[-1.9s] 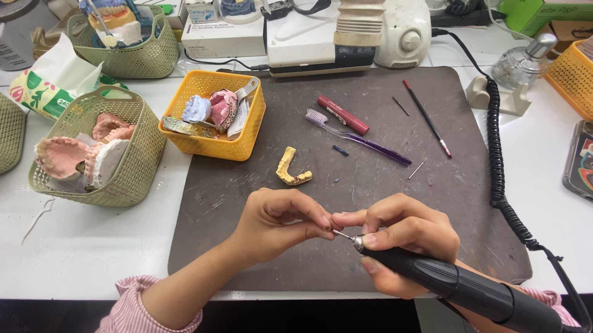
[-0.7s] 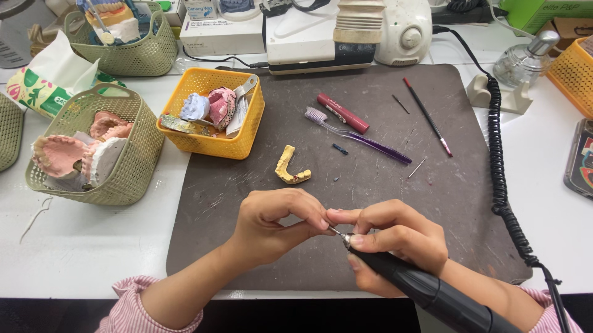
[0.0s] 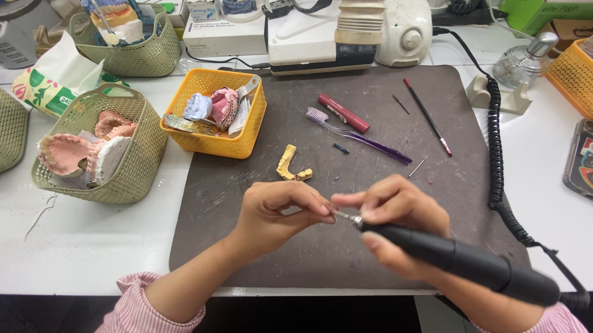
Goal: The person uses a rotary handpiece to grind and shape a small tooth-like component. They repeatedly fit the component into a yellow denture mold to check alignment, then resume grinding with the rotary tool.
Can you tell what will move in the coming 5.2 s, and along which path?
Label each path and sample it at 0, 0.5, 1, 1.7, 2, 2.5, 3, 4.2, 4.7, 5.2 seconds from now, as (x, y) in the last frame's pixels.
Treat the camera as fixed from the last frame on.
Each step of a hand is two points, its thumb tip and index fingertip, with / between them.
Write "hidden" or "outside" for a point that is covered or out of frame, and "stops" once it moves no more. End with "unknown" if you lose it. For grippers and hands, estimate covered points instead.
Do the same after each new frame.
black rotary handpiece: (454, 256) (544, 148) (527, 97) (495, 84) stops
yellow denture mold: (290, 170) (290, 170) (290, 170) (290, 170) (290, 170) (290, 170) (295, 170) (320, 196) (317, 221) (326, 220)
left hand: (326, 218)/(322, 211) (297, 171)/(299, 160) (284, 168)/(290, 158) (286, 173)/(292, 163) (291, 177)/(296, 171) (297, 181)/(298, 175) (291, 182)/(291, 166) (333, 223)/(331, 151) (315, 227)/(307, 212) (315, 257)/(349, 254)
right hand: (367, 231)/(374, 217) (490, 114)/(491, 120) (489, 77)/(483, 92) (464, 63)/(459, 69) (466, 69)/(442, 85) (459, 67)/(438, 69) (403, 97)/(398, 92) (329, 213)/(335, 188) (332, 210)/(334, 195) (338, 221)/(335, 208)

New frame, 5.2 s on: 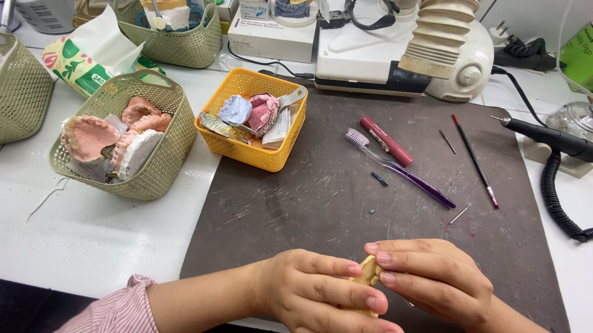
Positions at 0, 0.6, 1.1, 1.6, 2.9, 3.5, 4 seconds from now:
yellow denture mold: (367, 277) (372, 267) (364, 270) (355, 239) (359, 239) (341, 258) (340, 266)
small tooth-like component: hidden hidden (371, 274) (366, 244) (360, 232) hidden hidden
left hand: (353, 326)/(394, 329) (345, 310)/(362, 315) (361, 273)/(351, 238) (370, 276)/(363, 186) (345, 222)/(354, 227) (339, 229)/(336, 232) (337, 239)/(331, 239)
right hand: (383, 283)/(384, 270) (378, 289)/(362, 246) (378, 280)/(362, 240) (380, 260)/(372, 243) (362, 255)/(362, 225) (353, 262)/(346, 247) (349, 269)/(344, 256)

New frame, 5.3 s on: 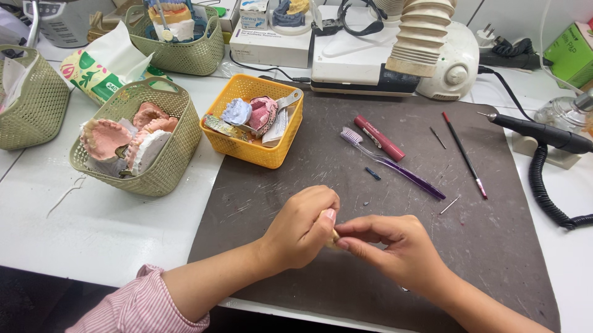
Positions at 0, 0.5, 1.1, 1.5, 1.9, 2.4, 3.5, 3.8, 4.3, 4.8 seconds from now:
yellow denture mold: (334, 238) (342, 231) (342, 231) (340, 232) (341, 232) (332, 241) (335, 195) stops
small tooth-like component: hidden (344, 226) (343, 227) (341, 228) (341, 228) hidden (373, 230) (369, 220) (355, 192) (340, 188)
left hand: (329, 213)/(329, 215) (326, 200)/(335, 215) (325, 201)/(330, 216) (325, 200)/(333, 221) (325, 203)/(330, 216) (327, 230)/(330, 220) (348, 226)/(365, 206) (344, 203)/(370, 206) (344, 205)/(355, 194) (340, 193)/(348, 179)
right hand: (346, 245)/(340, 229) (343, 247)/(347, 222) (343, 248)/(348, 221) (342, 251)/(349, 224) (345, 250)/(347, 225) (345, 253)/(341, 238) (381, 233)/(368, 225) (375, 230)/(371, 215) (361, 211)/(360, 200) (512, 118)/(497, 119)

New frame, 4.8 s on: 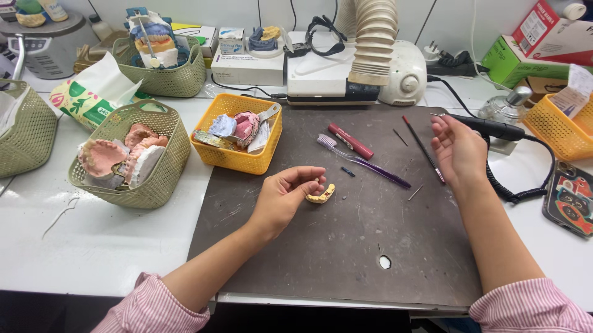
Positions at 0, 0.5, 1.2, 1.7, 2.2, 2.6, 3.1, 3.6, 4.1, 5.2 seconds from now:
black rotary handpiece: (485, 128) (478, 130) (486, 153) (413, 254) (401, 254) (397, 257) stops
small tooth-like component: (317, 181) (327, 198) (345, 227) (343, 225) stops
left hand: (317, 184)/(323, 173) (344, 257)/(355, 249) (342, 231)/(343, 192) (338, 231)/(339, 209) (335, 227)/(335, 224) (335, 229)/(333, 224) stops
right hand: (453, 117)/(443, 119) (471, 117)/(454, 122) (464, 144)/(459, 146) (367, 246)/(380, 229) (361, 245)/(373, 230) (356, 246)/(367, 233) (354, 244)/(367, 234) (354, 245)/(367, 235) (354, 247)/(367, 236) (352, 250)/(367, 236)

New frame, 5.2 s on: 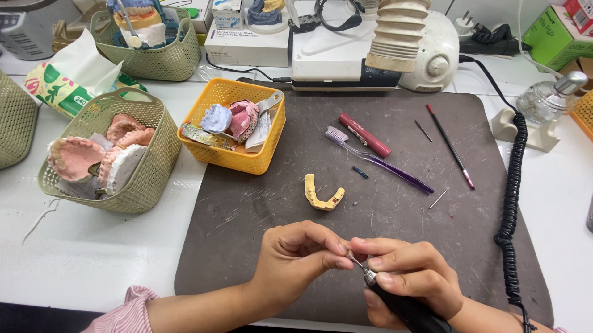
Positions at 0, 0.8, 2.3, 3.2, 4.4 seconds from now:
black rotary handpiece: (422, 317) (420, 319) (441, 300) (451, 308) (427, 311)
small tooth-like component: (349, 254) (349, 257) hidden hidden (346, 243)
left hand: (341, 260)/(338, 253) (343, 262)/(338, 256) (343, 247)/(355, 232) (342, 254)/(355, 243) (340, 242)/(349, 229)
right hand: (364, 287)/(384, 277) (363, 287)/(384, 280) (381, 273)/(394, 252) (386, 284)/(399, 263) (367, 271)/(380, 256)

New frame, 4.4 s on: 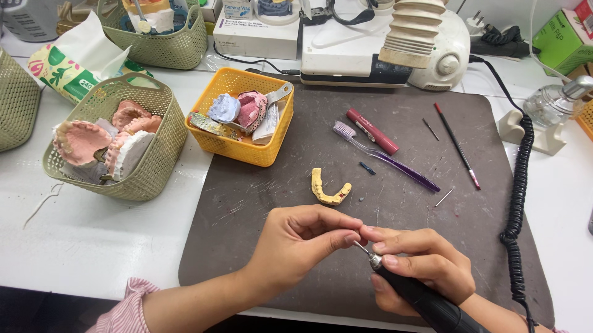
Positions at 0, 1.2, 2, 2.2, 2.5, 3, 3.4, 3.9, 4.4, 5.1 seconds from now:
black rotary handpiece: (437, 310) outside outside outside outside outside outside outside outside outside
small tooth-like component: (355, 240) outside outside outside outside outside outside outside outside outside
left hand: (349, 238)/(358, 226) outside outside outside outside outside outside outside outside outside
right hand: (376, 269)/(391, 254) outside outside outside outside outside outside outside outside outside

